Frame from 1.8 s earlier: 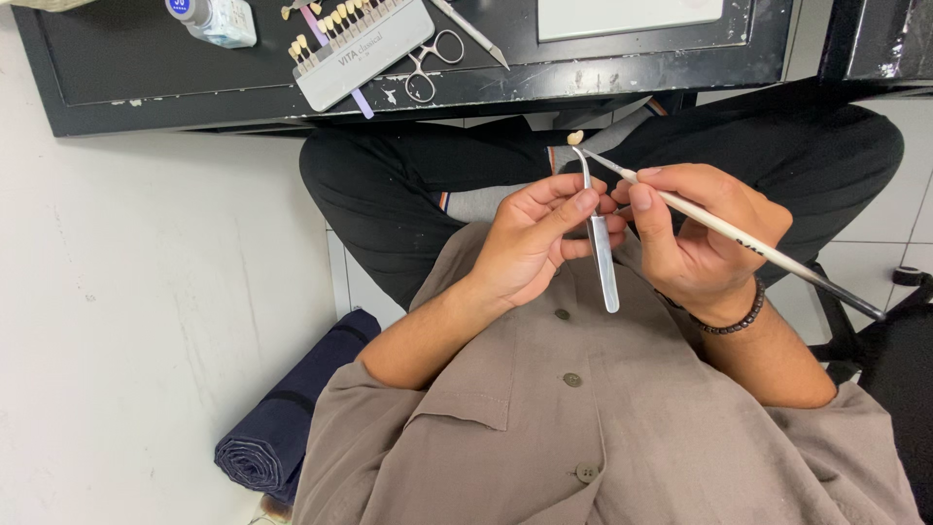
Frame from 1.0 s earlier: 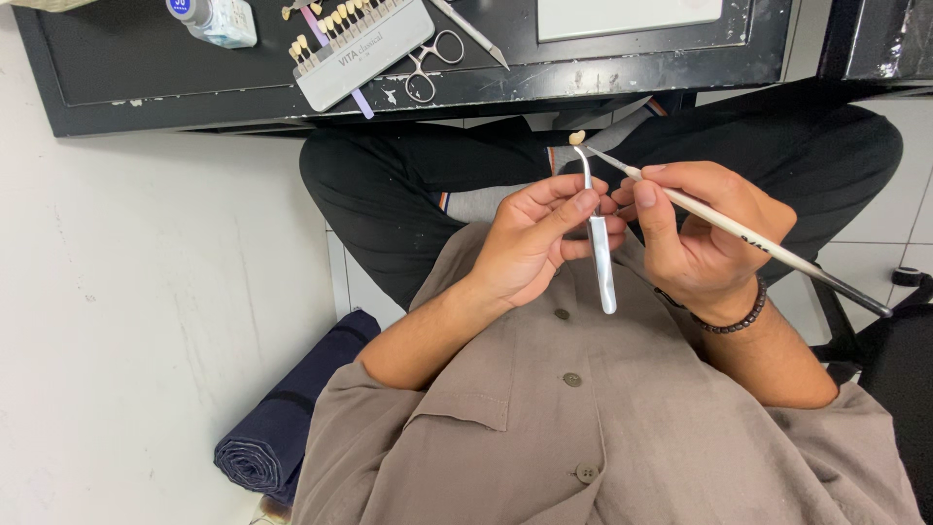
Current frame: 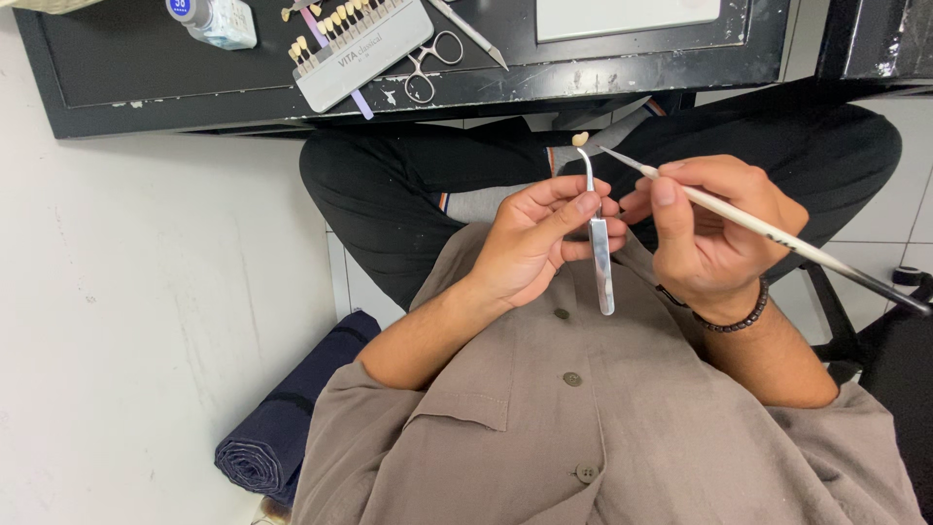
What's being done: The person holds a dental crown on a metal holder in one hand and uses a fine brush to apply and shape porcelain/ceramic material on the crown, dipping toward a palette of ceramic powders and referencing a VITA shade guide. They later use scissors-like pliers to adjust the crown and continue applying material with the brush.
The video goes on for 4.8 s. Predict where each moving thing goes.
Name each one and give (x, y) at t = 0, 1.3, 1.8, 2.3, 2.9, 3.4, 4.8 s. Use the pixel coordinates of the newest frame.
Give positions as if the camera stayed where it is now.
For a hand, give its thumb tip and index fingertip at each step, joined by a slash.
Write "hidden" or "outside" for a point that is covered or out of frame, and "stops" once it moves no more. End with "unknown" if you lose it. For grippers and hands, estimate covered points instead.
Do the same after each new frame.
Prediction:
metal tweezers with dental crown: (598, 222) (587, 213) (587, 204) (588, 203) (585, 203) (586, 204) (560, 189)
fine white-handled brush: (758, 226) (754, 221) (725, 234) (715, 235) (717, 239) (759, 212) (646, 211)
left hand: (580, 199)/(604, 189) (576, 195)/(589, 179) (583, 197)/(585, 181) (583, 197)/(587, 179) (584, 196)/(587, 178) (576, 191)/(607, 184) (550, 159)/(581, 153)
right hand: (664, 170)/(671, 164) (793, 238)/(679, 165) (642, 178)/(662, 172) (627, 175)/(648, 173) (637, 179)/(657, 177) (714, 169)/(700, 139) (602, 176)/(615, 163)

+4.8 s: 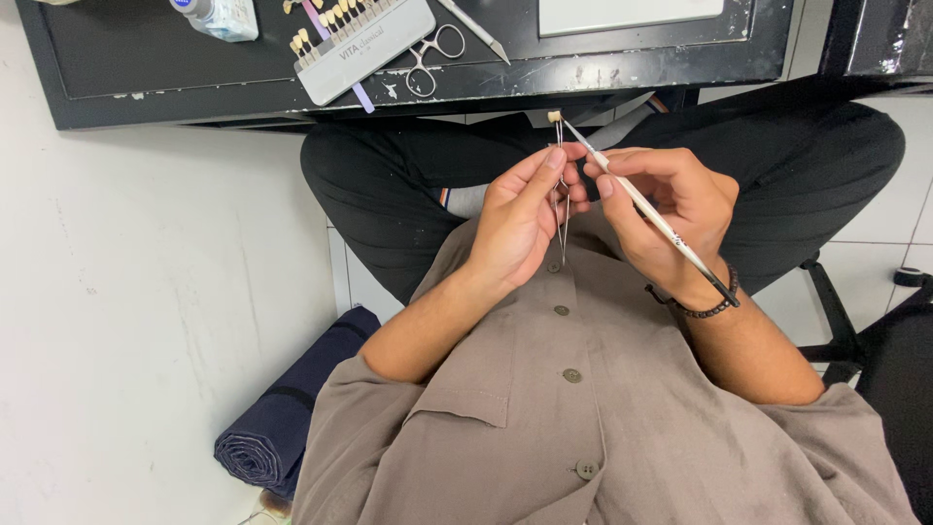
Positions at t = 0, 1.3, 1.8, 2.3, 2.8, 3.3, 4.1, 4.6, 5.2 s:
metal tweezers with dental crown: (561, 187) (564, 192) (564, 194) (564, 194) (565, 193) (565, 194) (566, 198) (564, 199) (534, 165)
fine white-handled brush: (647, 209) (656, 218) (660, 221) (658, 220) (658, 223) (664, 234) (680, 230) (683, 232) (642, 244)
left hand: (551, 156)/(583, 150) (558, 166)/(588, 159) (557, 167)/(588, 160) (557, 167)/(587, 160) (558, 169)/(587, 160) (559, 167)/(588, 161) (561, 170)/(598, 174) (561, 173)/(593, 175) (524, 141)/(559, 128)
right hand: (603, 173)/(616, 160) (611, 172)/(625, 164) (608, 172)/(625, 164) (607, 173)/(623, 163) (602, 175)/(619, 166) (604, 180)/(620, 174) (623, 180)/(637, 172) (622, 176)/(636, 171) (556, 228)/(578, 207)

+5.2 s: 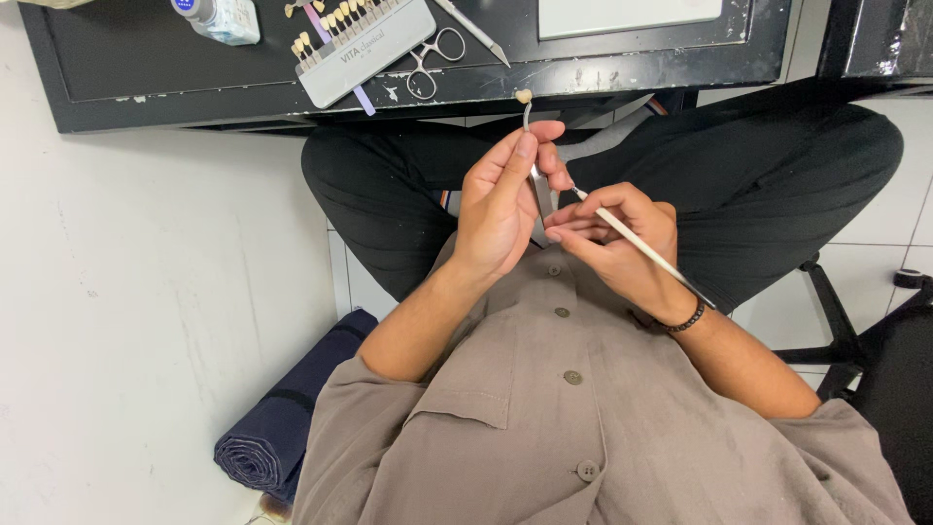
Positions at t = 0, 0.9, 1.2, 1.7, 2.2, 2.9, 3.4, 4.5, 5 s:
metal tweezers with dental crown: (534, 166) (562, 189) (564, 191) (563, 190) (563, 189) (565, 189) (563, 190) (562, 191) (545, 191)
fine white-handled brush: (641, 245) (694, 198) (680, 206) (659, 216) (660, 217) (673, 218) (674, 220) (675, 220) (701, 222)
left hand: (523, 143)/(559, 130) (561, 171)/(574, 143) (568, 178)/(579, 151) (567, 172)/(579, 148) (569, 173)/(577, 150) (563, 173)/(583, 154) (565, 175)/(583, 154) (563, 177)/(582, 160) (542, 165)/(576, 169)
right hand: (556, 230)/(578, 208) (628, 159)/(645, 151) (616, 158)/(633, 149) (596, 164)/(618, 160) (594, 164)/(618, 162) (609, 164)/(633, 161) (607, 165)/(629, 161) (613, 164)/(631, 161) (642, 171)/(661, 169)

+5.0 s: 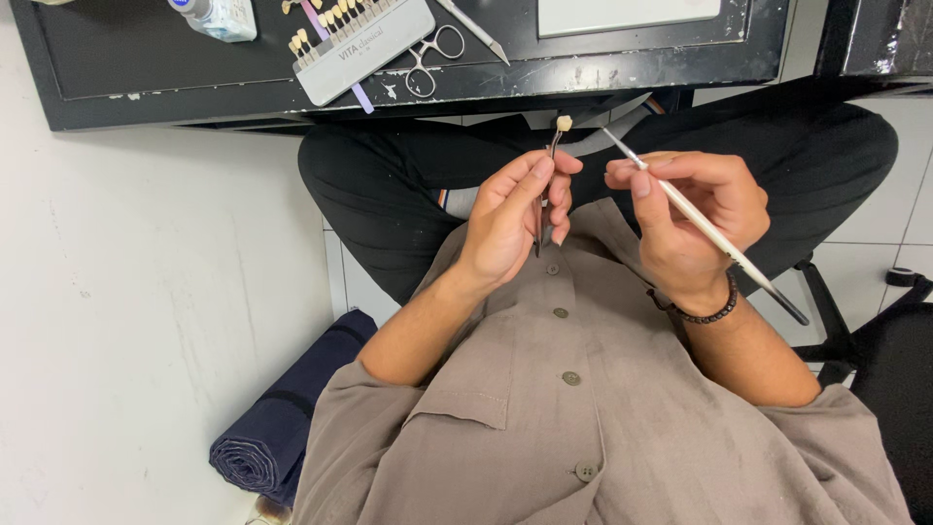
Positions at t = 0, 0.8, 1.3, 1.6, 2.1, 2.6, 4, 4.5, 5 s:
metal tweezers with dental crown: (544, 190) (550, 191) (557, 179) (562, 190) (568, 195) (584, 176) (582, 235) stops
fine white-handled brush: (700, 220) (681, 238) (650, 210) (607, 229) (661, 253) (676, 236) (663, 255) (659, 254) (662, 247)
left hand: (541, 163)/(575, 167) (547, 164)/(580, 168) (561, 183)/(571, 155) (566, 194)/(571, 169) (556, 167)/(564, 143) (574, 155)/(588, 134) (578, 217)/(588, 208) stops
right hand: (640, 169)/(659, 167) (607, 180)/(633, 178) (604, 172)/(602, 153) (554, 226)/(560, 192) (576, 246)/(567, 242) (586, 225)/(576, 225) (629, 229)/(636, 216) (617, 222)/(627, 218) (620, 217)/(630, 209)

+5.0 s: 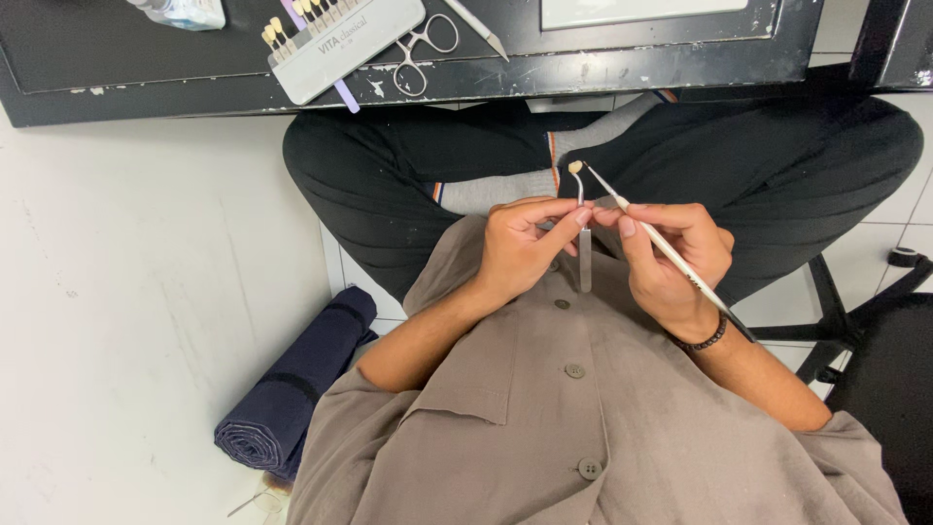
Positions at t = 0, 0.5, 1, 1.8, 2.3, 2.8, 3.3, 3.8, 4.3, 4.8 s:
fine white-handled brush: (666, 248) (669, 250) (676, 253) stops

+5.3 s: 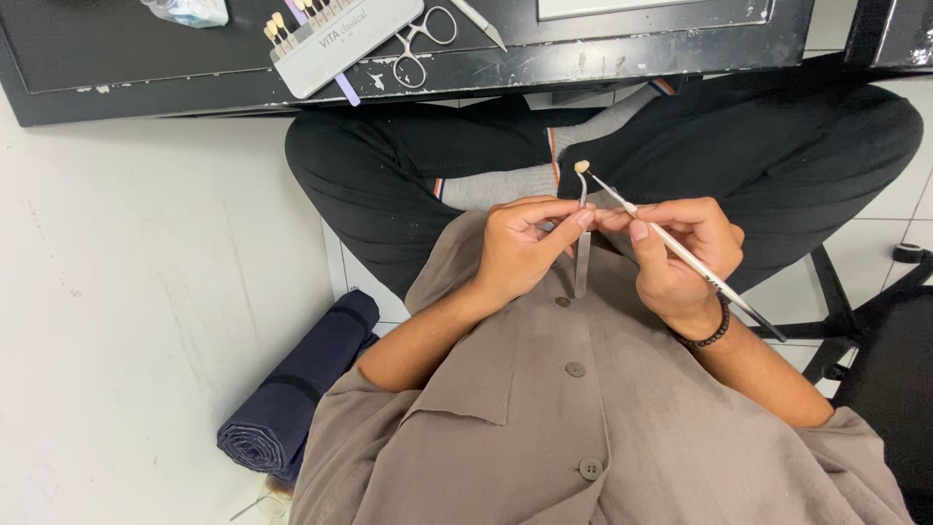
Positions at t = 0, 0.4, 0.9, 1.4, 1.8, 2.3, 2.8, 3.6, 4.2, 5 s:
metal tweezers with dental crown: (583, 235) (583, 235) (582, 233) (578, 223) (576, 216) stops
fine white-handled brush: (684, 254) (679, 259) (721, 209) (881, 49) (851, 480) (887, 279) (913, 132) (856, 49) outside (697, 218)
left hand: (584, 218)/(592, 206) (585, 216)/(592, 208) (583, 216)/(591, 208) (576, 208)/(585, 198) (574, 197)/(584, 188) (575, 200)/(584, 187) (574, 203)/(582, 191) (571, 201)/(580, 188) stops
right hand: (637, 214)/(645, 209) (632, 215)/(642, 211) (678, 163)/(692, 155) (830, 36)/(817, 27) (801, 520)/(767, 448) (730, 498)/(784, 522) outside/(873, 104) (809, 15)/(795, 12) outside (641, 187)/(659, 177)

